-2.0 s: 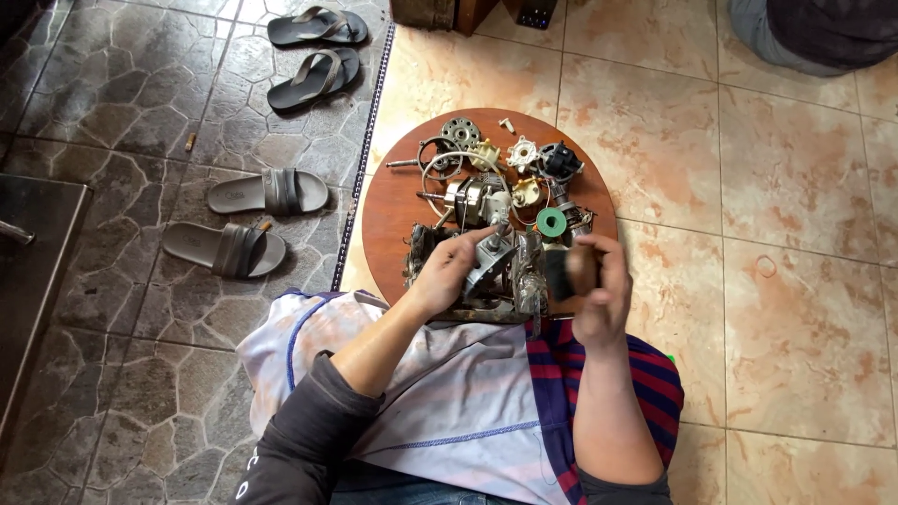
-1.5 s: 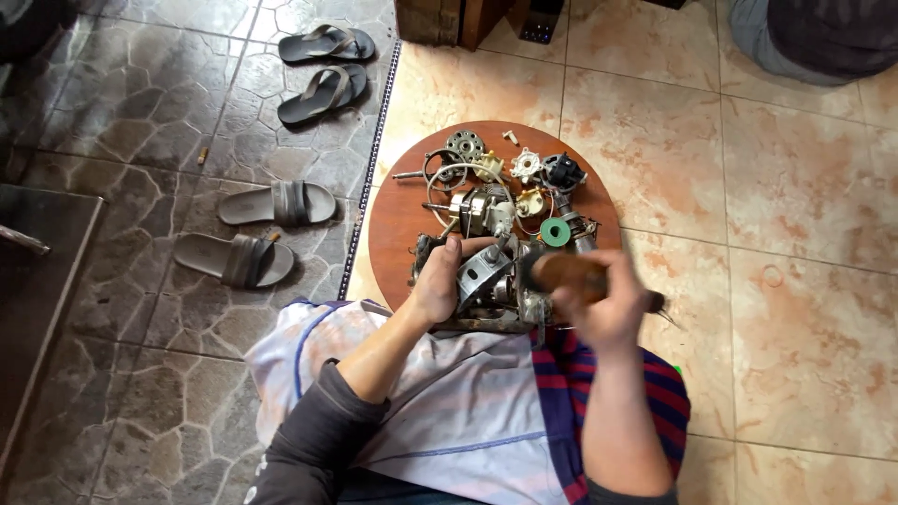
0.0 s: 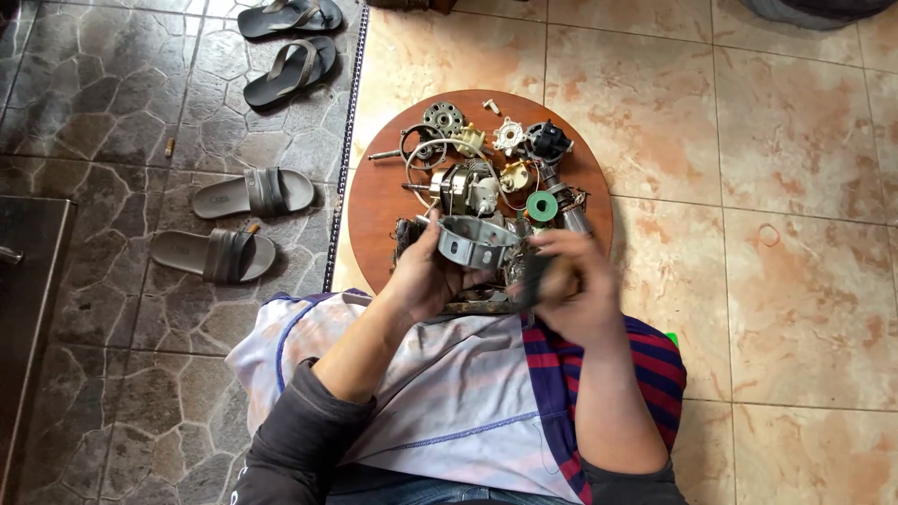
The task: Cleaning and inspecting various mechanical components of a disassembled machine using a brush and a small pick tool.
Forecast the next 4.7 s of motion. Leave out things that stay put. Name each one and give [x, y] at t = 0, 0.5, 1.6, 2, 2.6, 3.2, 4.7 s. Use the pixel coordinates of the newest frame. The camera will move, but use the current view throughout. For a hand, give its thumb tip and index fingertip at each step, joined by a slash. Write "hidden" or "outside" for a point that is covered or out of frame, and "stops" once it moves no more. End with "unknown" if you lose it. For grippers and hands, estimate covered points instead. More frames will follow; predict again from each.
wooden brush with black bristles: [549, 281] [582, 260] [543, 235] [531, 241] [541, 234] [570, 228] [570, 226]
round metal motor cover with pin: [474, 244] [513, 235] [462, 212] [453, 208] [450, 205] [457, 223] [472, 226]
left hand: [428, 207]/[474, 219] [456, 232]/[488, 290] [427, 205]/[454, 205] [413, 206]/[449, 201] [405, 209]/[445, 191] [405, 211]/[462, 205] [428, 204]/[468, 204]
right hand: [504, 287]/[537, 254] [535, 259]/[567, 241] [526, 255]/[554, 208] [515, 261]/[528, 218] [518, 253]/[546, 208] [547, 244]/[585, 197] [545, 245]/[584, 203]

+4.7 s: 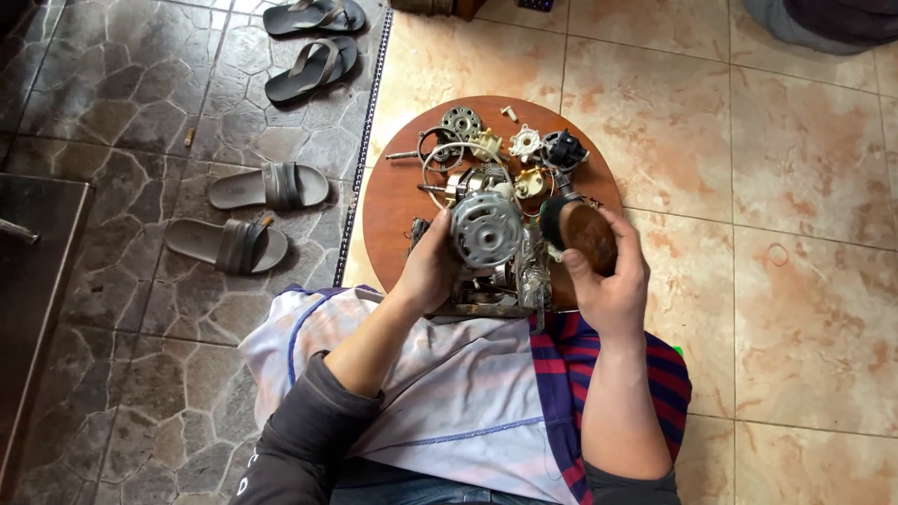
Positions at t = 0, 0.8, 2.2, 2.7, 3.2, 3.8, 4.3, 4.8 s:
wooden brush with black bristles: [584, 234] [541, 254] [543, 249] [535, 264] [544, 252] [560, 251] [583, 242] [608, 226]
round metal motor cover with pin: [485, 230] [486, 255] [467, 242] [461, 235] [430, 221] [473, 240] [480, 262] [397, 210]
left hand: [444, 206]/[482, 209] [480, 259]/[492, 224] [435, 216]/[462, 195] [420, 215]/[427, 212] [382, 208]/[438, 196] [424, 204]/[484, 209] [442, 222]/[502, 224] [400, 197]/[388, 151]
right hand: [559, 251]/[599, 212] [517, 278]/[544, 229] [523, 266]/[555, 227] [515, 286]/[545, 239] [518, 269]/[568, 248] [533, 265]/[577, 239] [561, 256]/[606, 235] [589, 231]/[628, 218]

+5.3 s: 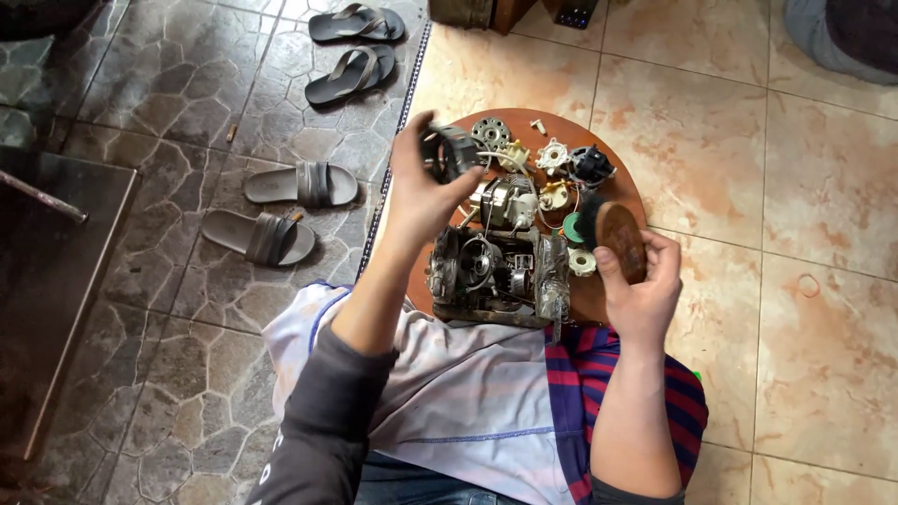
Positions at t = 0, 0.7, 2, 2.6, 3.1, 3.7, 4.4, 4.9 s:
wooden brush with black bristles: [615, 238] [632, 237] [607, 237] [623, 238] [653, 258] [591, 252] [560, 267] [570, 256]
round metal motor cover with pin: [449, 153] [444, 198] stops
cream plastic gearbox: [582, 262] [582, 262] [572, 262] [581, 268] [570, 260] [538, 237] [509, 241] [507, 233]
left hand: [481, 170]/[427, 110] [467, 219]/[448, 175] [496, 252]/[499, 209] [501, 251]/[503, 209] [564, 227]/[564, 233] [518, 226]/[534, 208] [491, 205]/[514, 244] [479, 201]/[501, 226]
right hand: [592, 249]/[637, 233] [617, 243]/[650, 237] [576, 262]/[606, 260] [589, 274]/[618, 266] [582, 265]/[602, 255] [594, 264]/[602, 220] [537, 287]/[568, 243] [550, 277]/[585, 234]

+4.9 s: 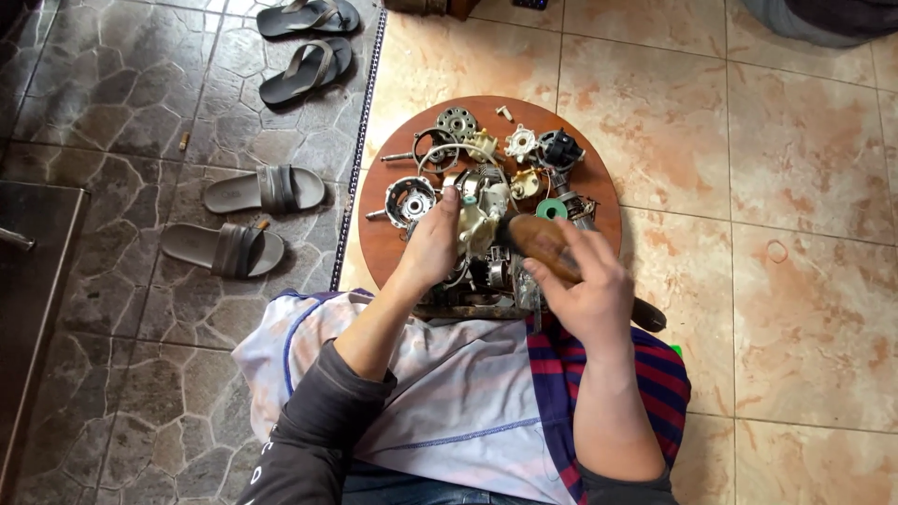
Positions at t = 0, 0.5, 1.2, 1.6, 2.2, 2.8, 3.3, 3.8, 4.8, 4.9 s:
wooden brush with black bristles: [542, 243] [548, 240] [533, 246] [558, 239] [547, 232] [568, 227] [607, 200] [570, 211] [537, 209] [537, 209]
cream plastic gearbox: [478, 224] [475, 225] [475, 234] [485, 224] [494, 214] [497, 242] [462, 209] [439, 193] stops
left hand: [446, 195]/[473, 218] [442, 190]/[477, 221] [458, 199]/[475, 235] [459, 194]/[482, 205] [501, 228]/[491, 197] [478, 202]/[515, 213] [442, 175]/[474, 181] [407, 168]/[435, 168] [427, 166]/[443, 167] [425, 166]/[441, 165]
right hand: [524, 266]/[554, 220] [529, 260]/[558, 213] [511, 268]/[537, 218] [535, 257]/[567, 207] [528, 251]/[566, 199] [555, 251]/[585, 199] [577, 218]/[620, 203] [565, 229]/[575, 227] [449, 259]/[477, 230] [469, 258]/[479, 230]

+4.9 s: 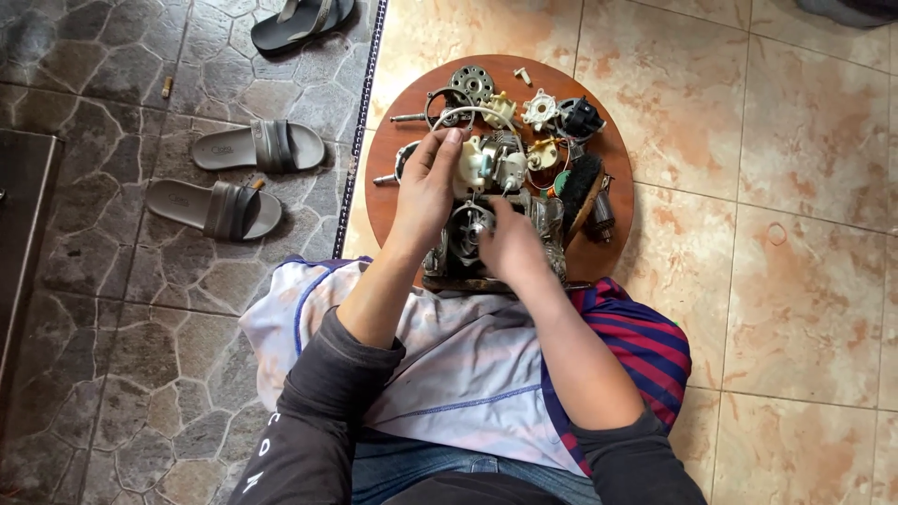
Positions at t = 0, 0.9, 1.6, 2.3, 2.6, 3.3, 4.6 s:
cream plastic gearbox: [474, 166] [476, 173] [471, 167] [426, 139] [448, 149] [453, 153] [486, 173]
gray metal motor housing with bracket: [470, 227] [556, 216] [526, 185] [434, 185] hidden hidden [420, 163]
left hand: [459, 134]/[473, 133] [456, 143]/[467, 141] [452, 140]/[462, 137] [396, 111]/[412, 109] [433, 116]/[442, 117] [434, 118]/[441, 121] [480, 151]/[481, 153]
right hand: [485, 233]/[495, 204] [563, 214]/[550, 210] [552, 188]/[566, 161] [457, 149]/[446, 138] [451, 169]/[450, 151] [442, 170]/[435, 160] [573, 250]/[570, 216]

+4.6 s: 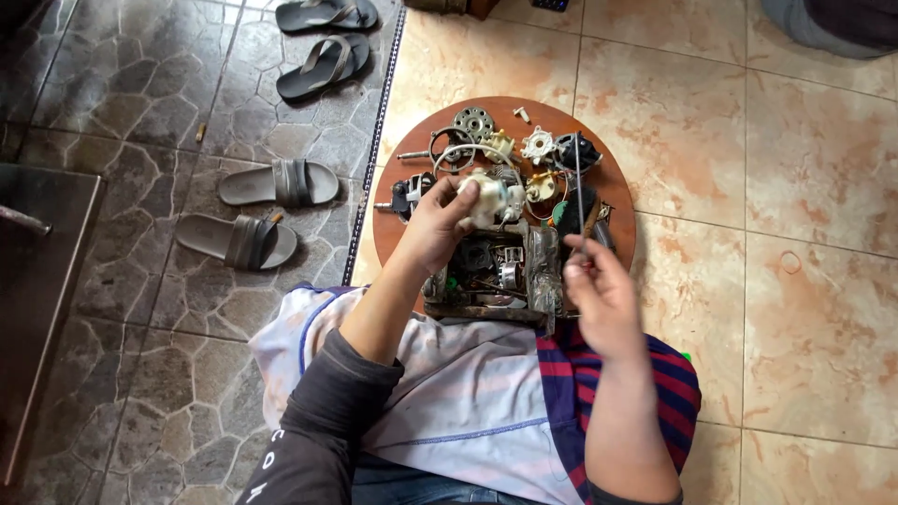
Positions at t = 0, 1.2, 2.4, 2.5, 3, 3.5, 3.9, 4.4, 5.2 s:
cream plastic gearbox: [484, 199] [475, 200] [455, 189] [455, 189] [460, 194] [458, 190] [455, 189] [455, 188] [463, 190]
thin screwdriver pick: [579, 231] [569, 262] [531, 264] [531, 264] [531, 267] [531, 269] [525, 271] [516, 261] [529, 262]
left hand: [476, 179]/[480, 181] [483, 188]/[480, 175] [471, 182]/[455, 160] [471, 184]/[453, 159] [481, 194]/[456, 161] [481, 194]/[458, 169] [481, 190]/[459, 159] [480, 187]/[457, 160] [489, 209]/[464, 160]
right hand: [570, 271]/[566, 238] [586, 289]/[572, 267] [572, 303]/[553, 278] [573, 303]/[552, 280] [571, 307]/[549, 284] [572, 302]/[542, 283] [557, 296]/[531, 289] [530, 275]/[548, 319] [549, 277]/[559, 317]

